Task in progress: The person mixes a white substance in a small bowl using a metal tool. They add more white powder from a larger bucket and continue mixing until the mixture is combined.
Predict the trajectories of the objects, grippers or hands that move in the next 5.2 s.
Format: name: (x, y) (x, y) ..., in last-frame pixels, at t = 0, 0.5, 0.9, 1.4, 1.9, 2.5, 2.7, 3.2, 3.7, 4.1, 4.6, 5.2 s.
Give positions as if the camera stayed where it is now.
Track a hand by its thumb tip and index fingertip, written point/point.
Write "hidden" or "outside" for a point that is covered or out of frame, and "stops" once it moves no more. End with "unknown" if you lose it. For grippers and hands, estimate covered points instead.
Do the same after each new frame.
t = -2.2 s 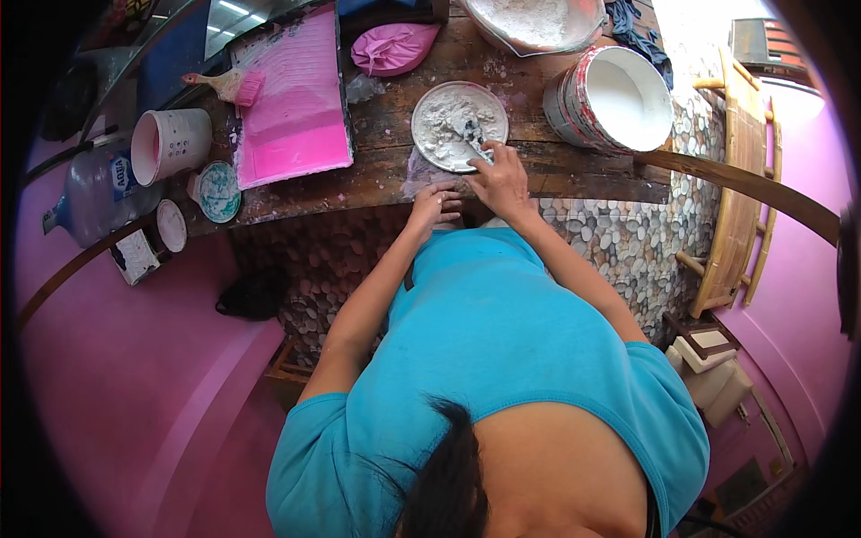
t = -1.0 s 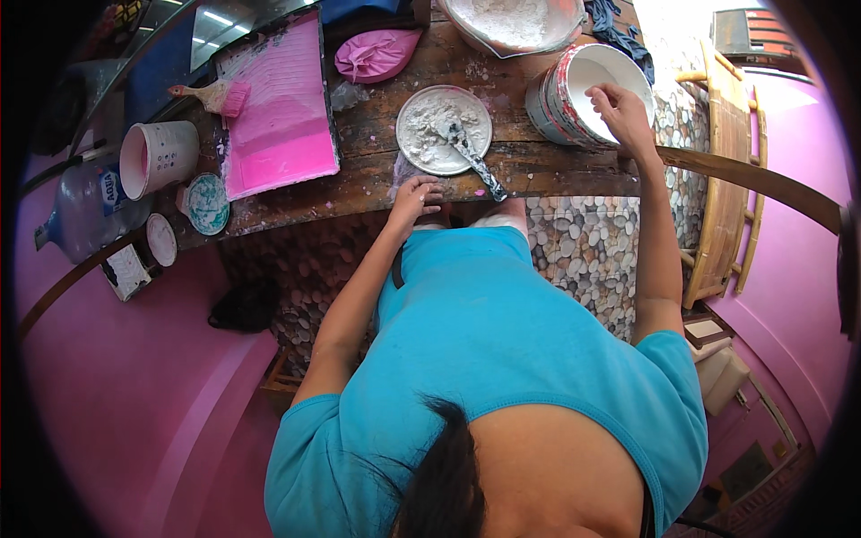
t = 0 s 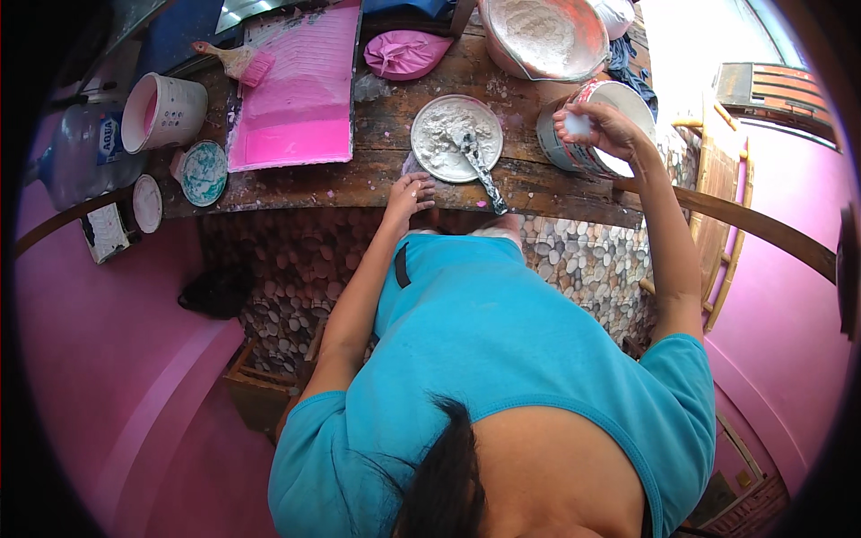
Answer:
left hand: (419, 180)/(427, 176) (393, 189)/(401, 183) (402, 184)/(413, 186) (390, 187)/(386, 187) (363, 211)/(358, 215) (363, 220)/(362, 217) (364, 205)/(363, 202) (369, 206)/(360, 210) (363, 223)/(358, 216) (366, 224)/(362, 213) (405, 165)/(404, 162) (415, 153)/(411, 148)
right hand: (573, 105)/(558, 117) (459, 115)/(448, 122) (517, 93)/(502, 95) (595, 124)/(587, 135) (532, 106)/(511, 118) (494, 105)/(483, 105) (629, 108)/(612, 111) (611, 115)/(608, 123) (490, 114)/(474, 127) (455, 138)/(447, 128) (492, 199)/(498, 168) (502, 179)/(495, 161)

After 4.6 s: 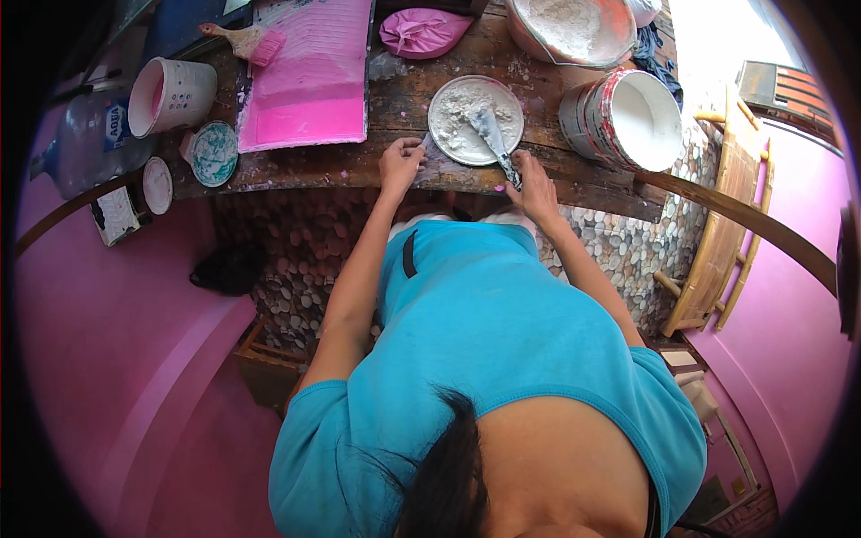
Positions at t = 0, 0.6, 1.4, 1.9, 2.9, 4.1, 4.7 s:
metal putty knife with dark handle: (502, 153) (511, 144) (506, 148) (500, 145) (535, 175) (541, 152) (548, 152)
left hand: (422, 146)/(421, 142) (432, 134)/(428, 129) (432, 134)/(428, 128) (431, 134)/(426, 128) (430, 134)/(429, 108) (427, 129)/(428, 104) (430, 121)/(434, 95)
right hand: (511, 183)/(517, 152) (522, 164)/(515, 146) (516, 162)/(510, 148) (509, 162)/(502, 145) (550, 184)/(539, 173) (547, 164)/(541, 146) (548, 162)/(544, 145)

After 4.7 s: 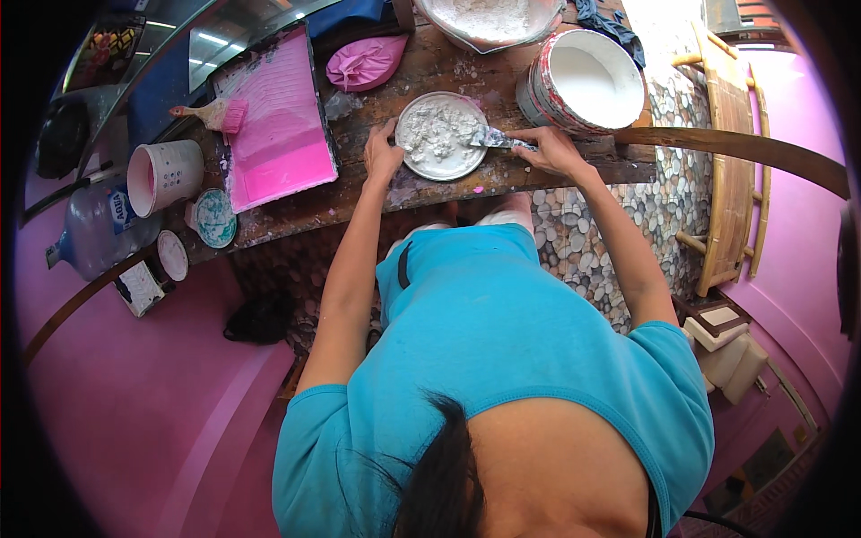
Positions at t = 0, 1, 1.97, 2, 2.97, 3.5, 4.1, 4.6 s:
metal putty knife with dark handle: (507, 141) (480, 141) (482, 156) (483, 156) (459, 138) (460, 142) (485, 138) (501, 136)
left hand: (397, 143)/(395, 118) (394, 137)/(400, 114) (397, 137)/(402, 114) (397, 137)/(402, 114) (399, 136)/(402, 113) (398, 136)/(401, 113) (396, 126)/(400, 107) (419, 163)/(397, 151)
right hand: (516, 151)/(510, 135) (501, 157)/(479, 141) (497, 172)/(480, 156) (497, 171)/(481, 156) (474, 153)/(460, 140) (477, 158)/(462, 144) (506, 162)/(497, 147) (516, 148)/(509, 137)

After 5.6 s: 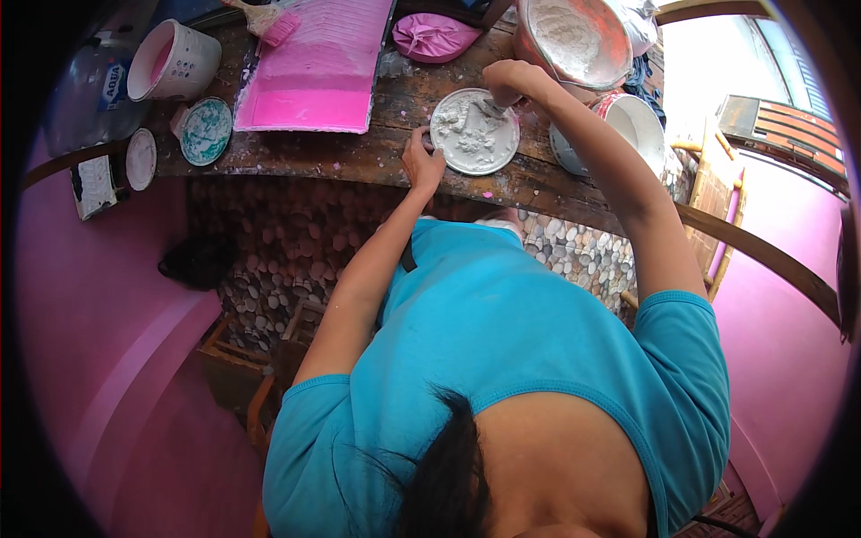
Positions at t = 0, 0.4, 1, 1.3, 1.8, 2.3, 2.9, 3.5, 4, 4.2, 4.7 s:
metal putty knife with dark handle: (494, 106) (506, 115) (480, 119) (516, 121) (495, 100) (507, 121) (509, 118) (475, 114) (477, 102) (471, 113) (482, 108)
right hand: (515, 101)/(515, 101) (527, 117)/(524, 110) (499, 126)/(498, 125) (537, 119)/(534, 115) (515, 93)/(515, 94) (524, 120)/(524, 114) (527, 128)/(518, 117) (488, 115)/(489, 117) (494, 103)/(495, 102) (489, 118)/(489, 118) (503, 107)/(499, 104)

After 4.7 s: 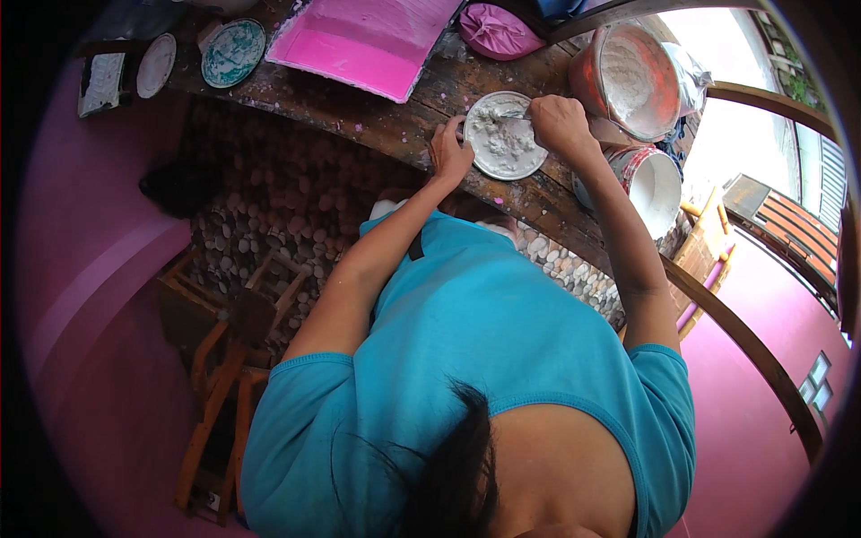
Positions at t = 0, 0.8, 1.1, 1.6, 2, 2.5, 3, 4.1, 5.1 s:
metal putty knife with dark handle: (525, 117) (519, 117) (516, 118) (498, 121) (494, 119) (510, 135) (520, 145) (530, 165) (534, 165)
right hand: (546, 123)/(542, 119) (513, 118)/(513, 120) (534, 115)/(532, 116) (518, 132)/(519, 133) (514, 130)/(513, 130) (528, 145)/(527, 145) (538, 159)/(538, 159) (540, 186)/(536, 173) (540, 185)/(537, 173)

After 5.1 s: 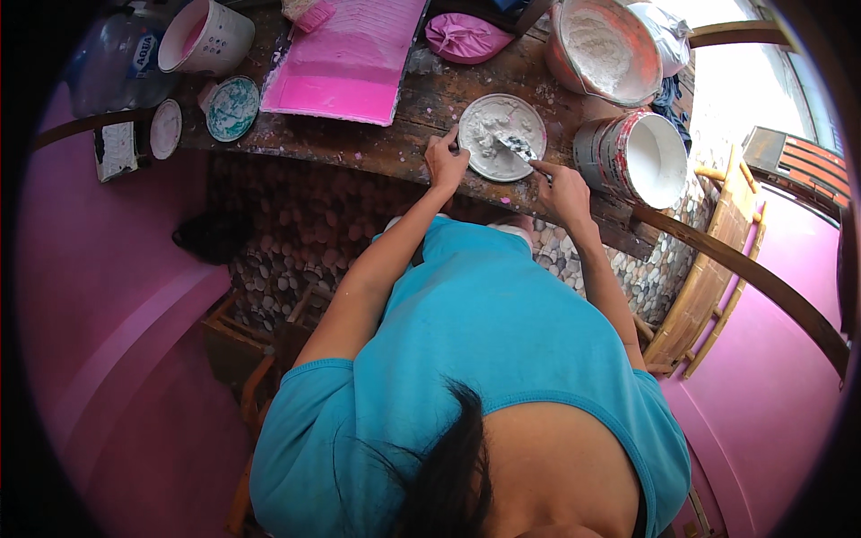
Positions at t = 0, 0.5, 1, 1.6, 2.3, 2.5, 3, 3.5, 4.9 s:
metal putty knife with dark handle: (529, 157) (520, 157) (538, 138) (550, 134) (559, 145) (560, 146) (562, 168) (532, 181) (528, 170)
right hand: (539, 176)/(534, 165) (537, 176)/(527, 163) (552, 157)/(548, 143) (566, 143)/(556, 135) (577, 147)/(566, 141) (576, 149)/(569, 142) (576, 170)/(570, 163) (539, 195)/(543, 179) (545, 189)/(538, 171)

